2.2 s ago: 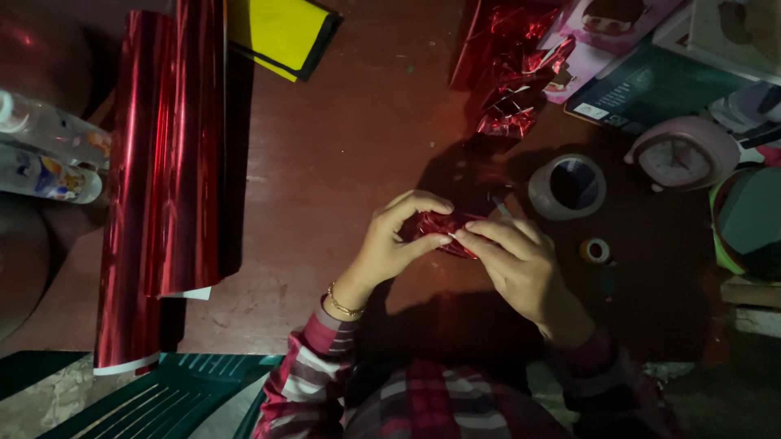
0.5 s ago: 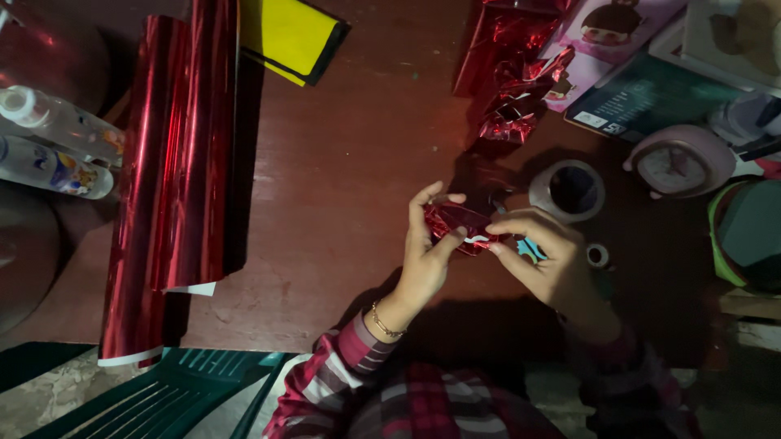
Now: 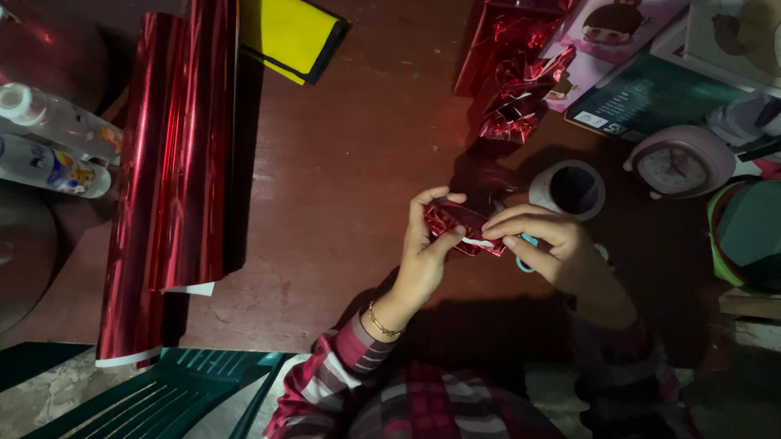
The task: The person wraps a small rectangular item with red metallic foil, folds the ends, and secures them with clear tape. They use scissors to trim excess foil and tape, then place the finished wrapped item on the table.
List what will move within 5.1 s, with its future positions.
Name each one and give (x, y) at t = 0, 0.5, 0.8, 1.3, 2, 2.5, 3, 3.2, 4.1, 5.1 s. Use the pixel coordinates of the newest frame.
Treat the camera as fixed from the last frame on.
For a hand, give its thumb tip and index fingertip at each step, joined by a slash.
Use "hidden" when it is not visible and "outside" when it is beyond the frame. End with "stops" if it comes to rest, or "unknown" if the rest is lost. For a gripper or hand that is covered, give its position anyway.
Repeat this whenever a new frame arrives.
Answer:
small red foil-wrapped package: (461, 228) (464, 229) (464, 229) (461, 229) (460, 242) (466, 244) (471, 246) (470, 246) (471, 248) (471, 253)
left hand: (459, 230)/(447, 190) (461, 230)/(457, 203) (462, 227)/(457, 200) (464, 248)/(466, 198) (482, 260)/(458, 220) (450, 244)/(457, 226) (451, 243)/(453, 236) (448, 238)/(452, 236) (483, 267)/(475, 229) (464, 252)/(466, 243)
right hand: (506, 243)/(491, 234) (492, 230)/(486, 225) (494, 223)/(483, 217) (481, 248)/(477, 231) (489, 251)/(483, 237) (486, 254)/(484, 243) (489, 261)/(489, 252) (486, 262)/(486, 251) (495, 263)/(491, 250) (491, 270)/(490, 258)

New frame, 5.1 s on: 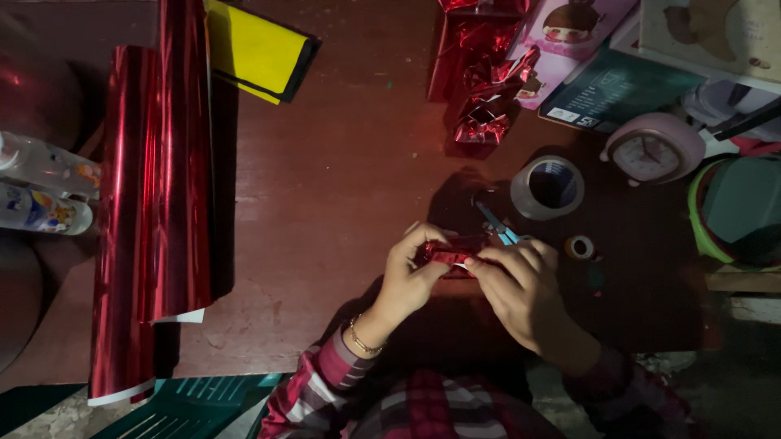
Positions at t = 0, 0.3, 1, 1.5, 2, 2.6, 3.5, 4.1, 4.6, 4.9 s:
small red foil-wrapped package: (454, 257) (453, 256) (451, 251) (451, 249) (454, 250) (447, 246) (446, 242) (453, 250) (462, 249) (464, 248)
left hand: (447, 257)/(449, 247) (433, 250)/(449, 237) (449, 237)/(442, 223) (448, 249)/(436, 219) (451, 248)/(444, 230) (445, 246)/(440, 227) (445, 256)/(451, 224) (439, 259)/(443, 220) (442, 259)/(452, 223) (442, 259)/(452, 226)
right hand: (474, 273)/(471, 262) (470, 275)/(468, 260) (473, 281)/(464, 258) (482, 284)/(478, 259) (481, 269)/(483, 259) (461, 271)/(457, 262) (455, 269)/(457, 256) (444, 229)/(447, 212) (493, 244)/(494, 234) (494, 251)/(499, 242)

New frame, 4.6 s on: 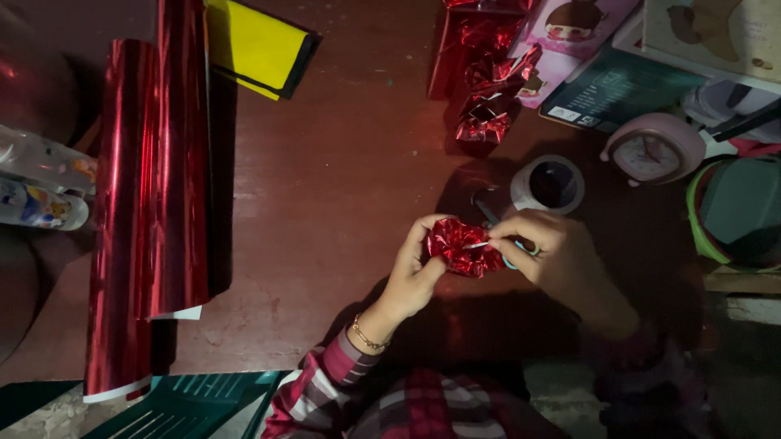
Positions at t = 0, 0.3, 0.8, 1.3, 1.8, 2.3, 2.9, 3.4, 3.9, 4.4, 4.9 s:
small red foil-wrapped package: (463, 248) (465, 247) (463, 239) (460, 226) (459, 228) (447, 191) (450, 173) stops
large roll of clear tape: (548, 187) (548, 187) (548, 187) (548, 187) (548, 187) (548, 187) (548, 187) (548, 187) (557, 182) (529, 215) (489, 257)
left hand: (442, 258)/(453, 221) (443, 258)/(452, 224) (445, 250)/(448, 217) (453, 245)/(450, 205) (453, 245)/(449, 210) (436, 206)/(427, 172) (434, 176)/(429, 146) (433, 193)/(414, 153) (521, 233)/(512, 211) (521, 225)/(513, 214) (473, 243)/(466, 243)
right hand: (493, 243)/(494, 232) (495, 250)/(500, 241) (496, 235)/(494, 222) (476, 240)/(481, 227) (472, 241)/(477, 231) (474, 226)/(496, 171) (456, 196)/(466, 162) (578, 194)/(583, 184) (538, 211)/(546, 197) (537, 239)/(539, 228) (490, 268)/(489, 247)

